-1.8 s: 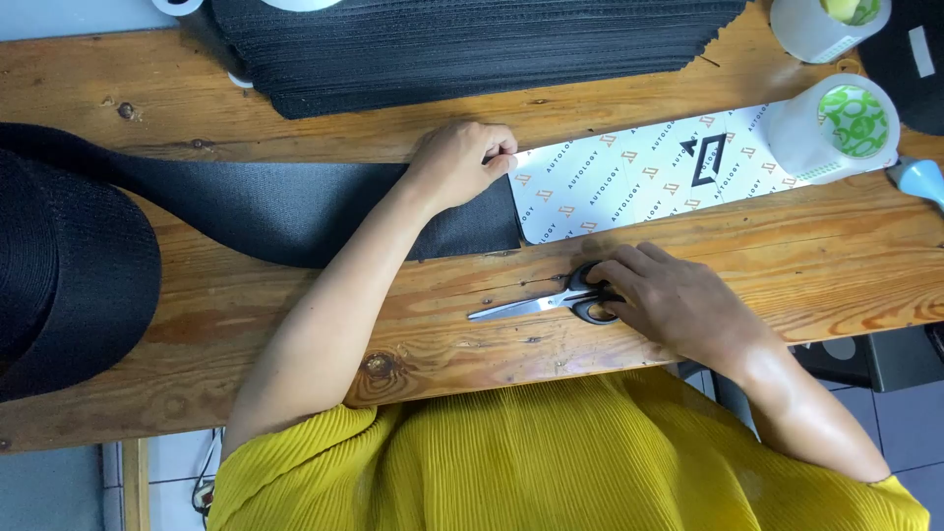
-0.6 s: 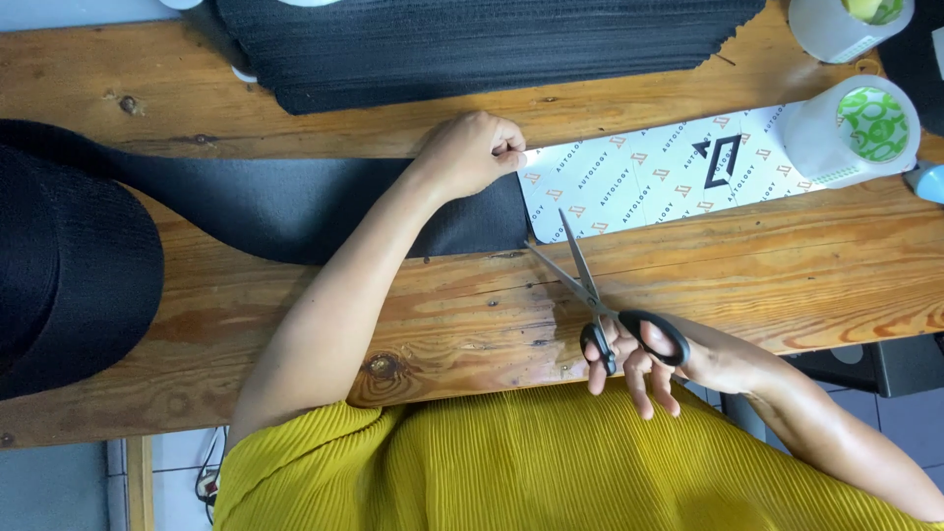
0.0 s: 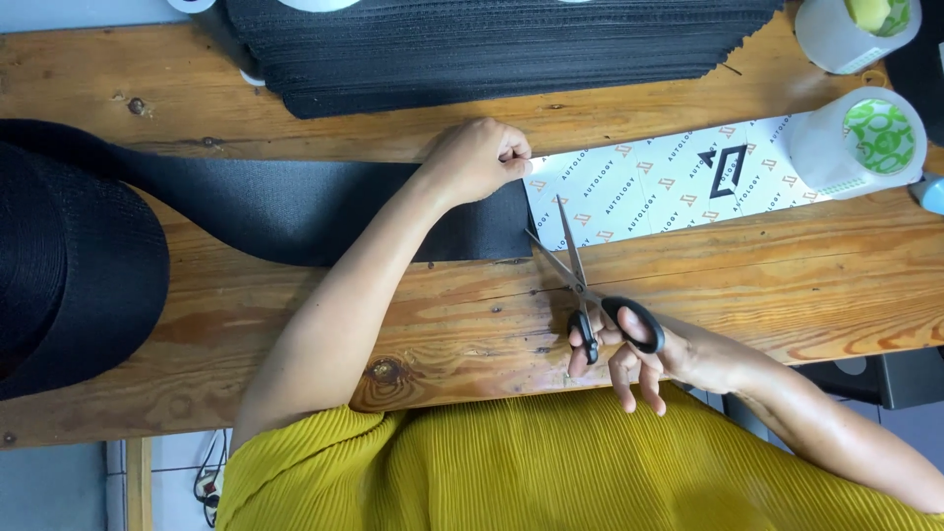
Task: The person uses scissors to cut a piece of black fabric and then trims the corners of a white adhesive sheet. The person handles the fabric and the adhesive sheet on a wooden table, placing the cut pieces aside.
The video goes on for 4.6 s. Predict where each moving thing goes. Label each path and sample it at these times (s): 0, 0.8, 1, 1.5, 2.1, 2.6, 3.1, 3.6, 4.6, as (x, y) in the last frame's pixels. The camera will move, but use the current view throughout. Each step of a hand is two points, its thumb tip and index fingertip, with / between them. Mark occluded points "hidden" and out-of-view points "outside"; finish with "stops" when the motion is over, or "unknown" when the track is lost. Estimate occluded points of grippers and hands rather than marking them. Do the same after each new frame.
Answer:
black-handled scissors: (583, 292) (564, 271) (557, 256) (549, 241) (541, 236) stops
left hand: (520, 164)/(523, 171) (519, 165)/(524, 174) (520, 163)/(525, 173) (526, 171)/(526, 178) (527, 179)/(522, 178) (527, 176)/(524, 177) (527, 174)/(528, 169) (527, 175)/(532, 169) (521, 183)/(530, 178)
right hand: (624, 300)/(572, 346) (594, 277)/(545, 320) (585, 263)/(538, 308) (573, 250)/(530, 297) (560, 243)/(527, 288) stops

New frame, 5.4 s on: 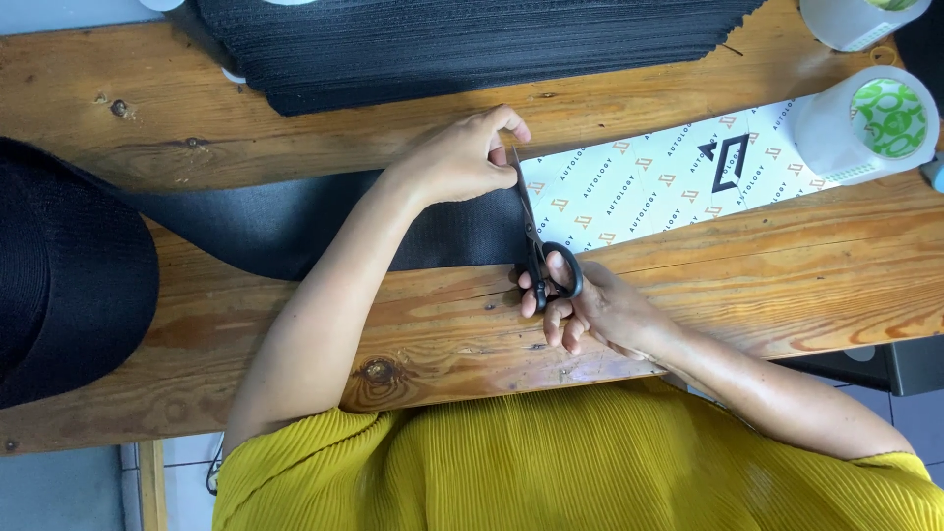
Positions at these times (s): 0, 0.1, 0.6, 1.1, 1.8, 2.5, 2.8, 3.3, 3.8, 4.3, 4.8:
roll of black fabric strip: (243, 226) (243, 228) (251, 186) (248, 200) (244, 206) (246, 208) (246, 209) (244, 203) (246, 200) (246, 201) (255, 201)
left hand: (505, 175)/(525, 141) (503, 167)/(520, 144) (567, 151)/(512, 153) (555, 131)/(539, 147) (571, 148)/(523, 162) (553, 157)/(529, 167) (553, 158)/(527, 171) (553, 156)/(538, 164) (554, 154)/(538, 164) (557, 157)/(544, 159) (558, 152)/(541, 167)

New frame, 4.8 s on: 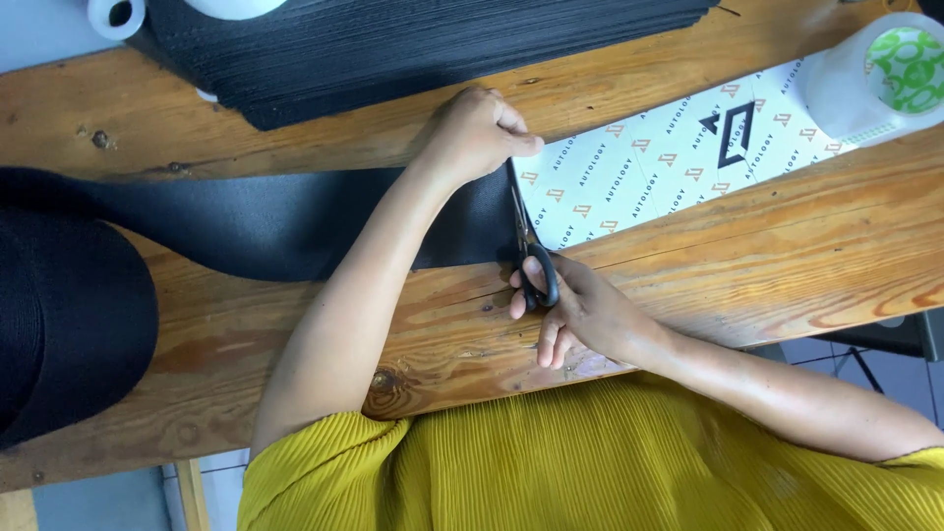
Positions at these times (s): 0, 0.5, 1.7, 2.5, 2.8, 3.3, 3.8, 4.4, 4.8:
right hand: (532, 262)/(513, 286) (526, 269)/(507, 280) (552, 255)/(519, 283) (544, 256)/(522, 286) (547, 249)/(521, 286) (550, 246)/(521, 281) (546, 250)/(523, 284) stops

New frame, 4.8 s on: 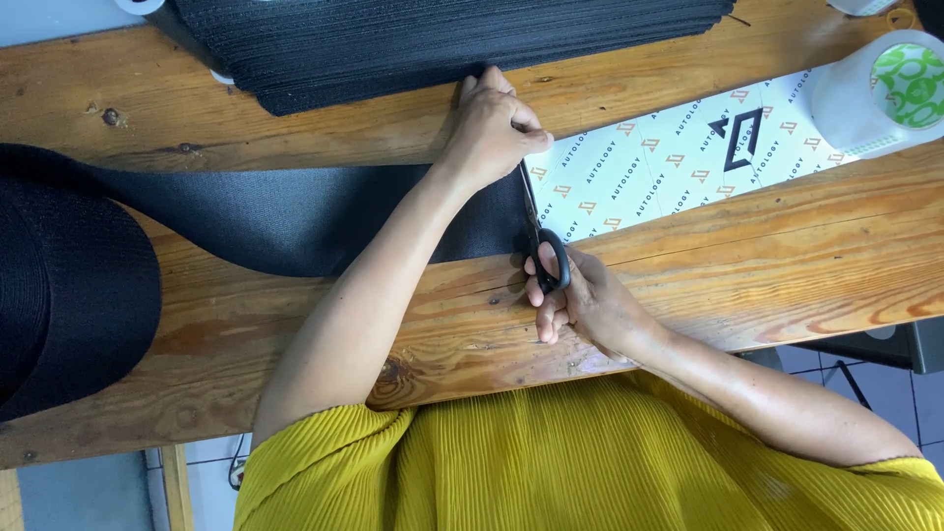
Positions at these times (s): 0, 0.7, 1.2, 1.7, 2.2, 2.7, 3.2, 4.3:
roll of black fabric strip: (246, 218) (245, 217) (247, 217) (246, 217) (247, 222) (248, 192) (251, 220) (248, 228)
left hand: (554, 142)/(540, 149) (555, 143)/(539, 146) (554, 142)/(540, 145) (554, 142)/(542, 144) (563, 133)/(540, 133) (517, 150)/(512, 149) (513, 151)/(519, 155) (506, 157)/(513, 164)
right hand: (557, 248)/(530, 275) (555, 245)/(524, 270) (553, 246)/(522, 273) (550, 247)/(525, 276) (553, 249)/(525, 274) (541, 243)/(523, 278) (539, 244)/(522, 276) (539, 235)/(526, 272)

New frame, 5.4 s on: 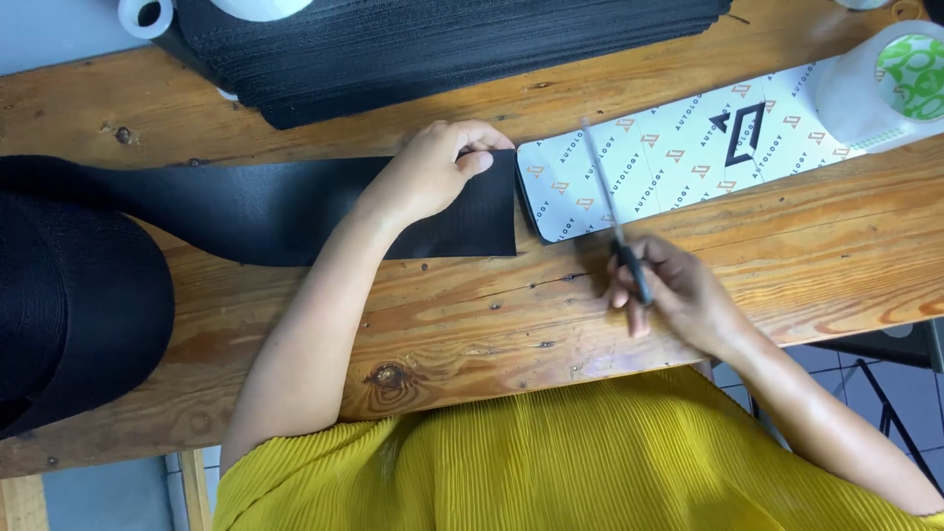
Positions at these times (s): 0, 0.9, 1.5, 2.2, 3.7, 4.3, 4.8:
black-handled scissors: (618, 236) (568, 300) (545, 317) stops
roll of black fabric strip: (248, 211) (211, 174) (149, 167) (118, 168) (134, 340) (135, 272) (135, 272)
left hand: (487, 156)/(508, 145) (452, 120)/(464, 115) (460, 188)/(448, 161) (480, 237)/(453, 145) (11, 418)/outside (24, 421)/outside (373, 266)/(351, 216)
right hand: (628, 268)/(617, 276) (600, 309)/(595, 281) (566, 202)/(561, 149) (556, 232)/(533, 166) (562, 231)/(541, 154) (559, 237)/(540, 164) (548, 237)/(535, 155)

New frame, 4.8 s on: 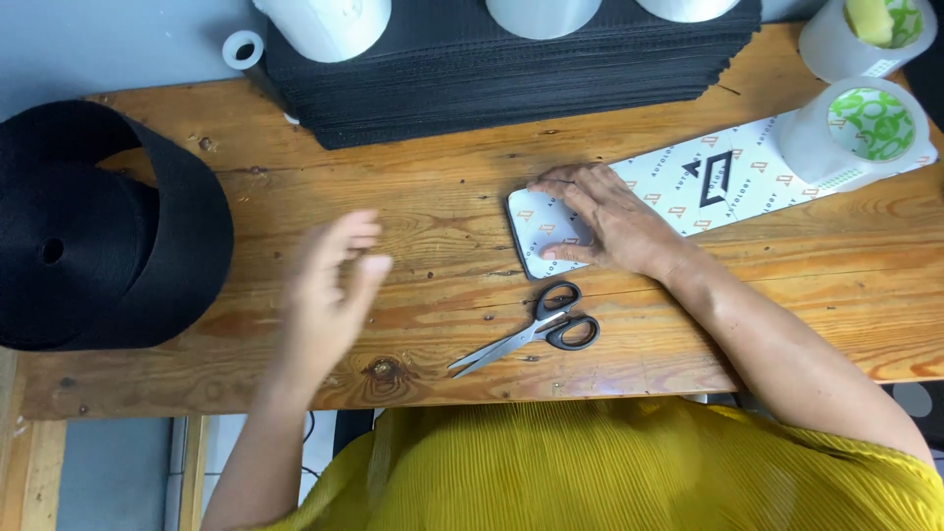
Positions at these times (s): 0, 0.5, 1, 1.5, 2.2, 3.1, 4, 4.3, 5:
white printed adhesive sheet: (711, 180) (707, 181) (698, 177) (605, 181) (615, 173) (544, 183) (554, 140) (548, 144) (538, 125)
clear tape roll with green core: (853, 133) (853, 133) (853, 133) (853, 133) (891, 132) (890, 143) stops
left hand: (381, 256)/(369, 212) (510, 227)/(501, 214) (509, 220)/(502, 198) (421, 180)/(424, 165) (427, 179)/(428, 168) (358, 164)/(351, 145) (338, 131)/(330, 110) (348, 134)/(339, 119) (340, 129)/(335, 115)
right hand: (542, 259)/(537, 188) (528, 257)/(527, 180) (538, 244)/(538, 163) (611, 177)/(617, 155) (785, 137)/(783, 66) (639, 190)/(650, 136) (683, 128)/(704, 110) (658, 143)/(681, 131) (668, 103)/(661, 98)

